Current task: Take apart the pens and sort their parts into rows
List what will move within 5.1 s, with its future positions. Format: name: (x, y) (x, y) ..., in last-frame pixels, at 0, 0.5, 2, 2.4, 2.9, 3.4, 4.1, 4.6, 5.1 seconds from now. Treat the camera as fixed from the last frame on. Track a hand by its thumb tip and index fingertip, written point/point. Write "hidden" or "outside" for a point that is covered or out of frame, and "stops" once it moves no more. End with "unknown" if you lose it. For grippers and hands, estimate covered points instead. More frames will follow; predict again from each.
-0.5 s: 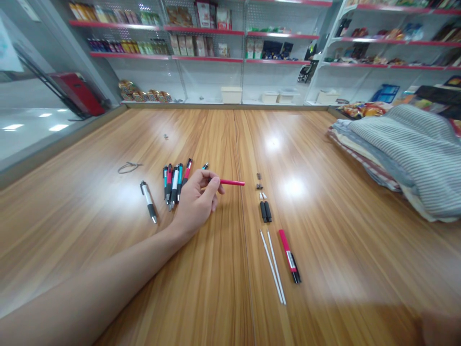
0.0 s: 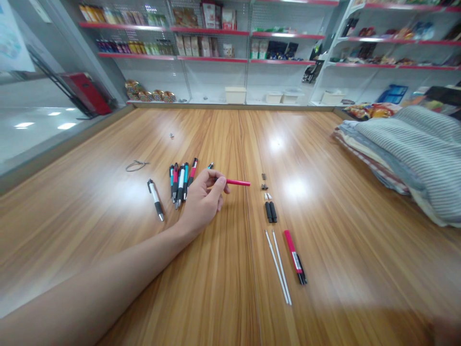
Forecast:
red pen barrel: (231, 182) (238, 185) (252, 194) (257, 195) (264, 209) (253, 189) (280, 160) (255, 198) (249, 192)
left hand: (226, 179)/(224, 182) (233, 187)/(230, 184) (241, 199)/(240, 192) (241, 198)/(238, 204) (248, 217)/(246, 222) (244, 206)/(248, 196) (238, 197)/(242, 189) (241, 200)/(244, 195) (235, 201)/(238, 186)

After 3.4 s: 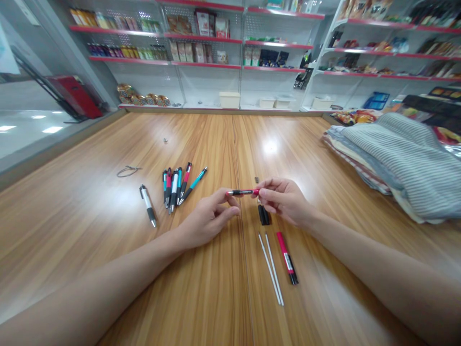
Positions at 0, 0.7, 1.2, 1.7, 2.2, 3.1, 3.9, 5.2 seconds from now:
red pen barrel: (246, 193) (272, 164) (248, 202) (243, 196) (242, 196) (249, 204) (302, 225) (302, 254)
left hand: (237, 210)/(241, 200) (232, 201)/(235, 193) (235, 204)/(237, 199) (229, 205)/(232, 191) (228, 199)/(226, 187) (242, 225)/(247, 203) (237, 215)/(244, 204) (235, 215)/(244, 205)
right hand: (262, 191)/(258, 190) (277, 172)/(269, 173) (257, 207)/(251, 198) (256, 201)/(251, 197) (254, 202)/(252, 198) (258, 198)/(258, 194) (292, 209)/(290, 211) (292, 247)/(311, 253)

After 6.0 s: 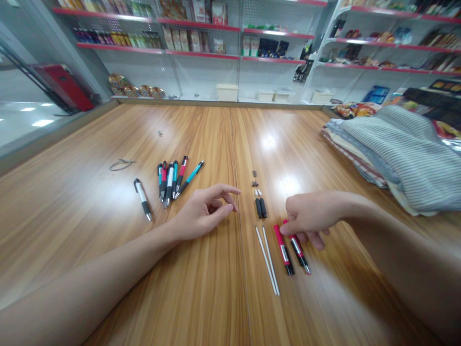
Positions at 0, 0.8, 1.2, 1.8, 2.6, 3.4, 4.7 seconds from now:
right hand: (284, 233)/(307, 243) (290, 225)/(291, 230) (290, 226)/(292, 232) (288, 222)/(286, 223) (282, 228)/(284, 228) (285, 225)/(289, 227) (283, 228)/(283, 226)

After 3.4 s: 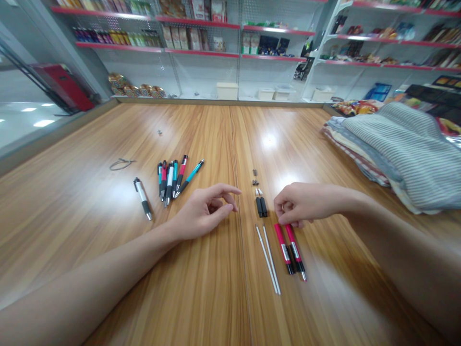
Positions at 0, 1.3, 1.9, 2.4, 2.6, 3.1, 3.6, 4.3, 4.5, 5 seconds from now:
left hand: (232, 208)/(240, 194) (230, 202)/(240, 194) (180, 157)/(223, 156) (180, 157)/(228, 160) (181, 157)/(233, 164) (178, 158)/(236, 165) (175, 158)/(234, 164) (178, 158)/(237, 166) (179, 159)/(238, 168) (181, 160)/(240, 170)
right hand: (285, 224)/(290, 226) (283, 227)/(283, 225) (280, 170)/(274, 169) (275, 188)/(259, 179) (253, 217)/(232, 209) (248, 219)/(232, 208) (251, 215)/(237, 208) (251, 212)/(239, 211) (251, 211)/(239, 209) (248, 213)/(231, 210)

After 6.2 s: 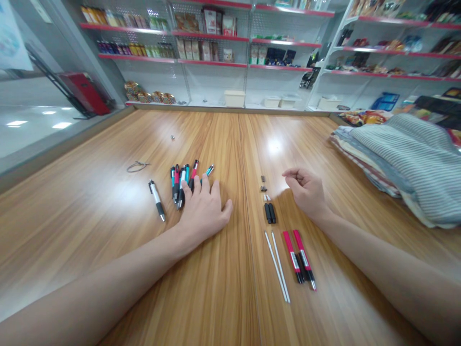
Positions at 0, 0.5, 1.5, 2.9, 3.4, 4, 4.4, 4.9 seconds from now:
teal pen with black grip: (207, 173) (217, 192) (225, 194) (253, 187) (258, 190) (255, 189) (258, 189) (251, 184)
left hand: (228, 200)/(218, 183) (232, 208)/(235, 198) (221, 198)/(223, 190) (237, 194)/(236, 196) (239, 197)/(234, 206) (234, 196)/(242, 194) (237, 198)/(247, 190) (229, 177)/(239, 179)
right hand: (288, 178)/(283, 176) (289, 185)/(284, 185) (278, 186)/(272, 185) (274, 191)/(267, 191) (277, 192)/(270, 191) (276, 192)/(270, 191) (277, 191)/(272, 191) (263, 203)/(260, 201)

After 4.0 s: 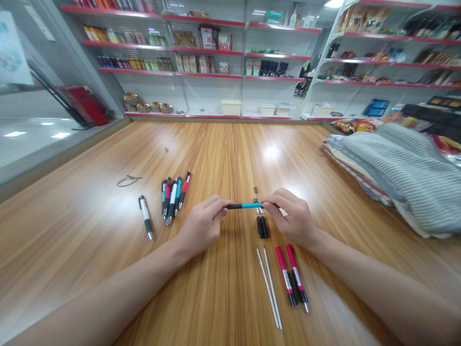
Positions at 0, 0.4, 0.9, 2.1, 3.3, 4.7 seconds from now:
teal pen with black grip: (243, 206) (246, 205) (236, 202) (240, 216) (246, 215) (241, 207)
left hand: (225, 210)/(234, 208) (228, 212)/(238, 203) (218, 193)/(229, 194) (242, 221)/(247, 216) (240, 221)/(248, 213) (234, 213)/(240, 211)
right hand: (267, 205)/(262, 204) (268, 204)/(264, 204) (254, 218)/(251, 216) (260, 217)/(273, 229) (266, 213)/(276, 224) (311, 297)/(320, 300)

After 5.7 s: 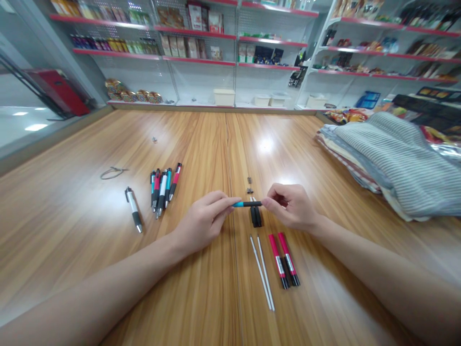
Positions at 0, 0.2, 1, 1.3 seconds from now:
teal pen with black grip: (241, 205) (227, 190) stops
left hand: (230, 207)/(243, 200) (222, 199)/(230, 193) stops
right hand: (264, 205)/(271, 209) (266, 230)/(261, 232) (269, 251)/(260, 260) (272, 253)/(270, 262)

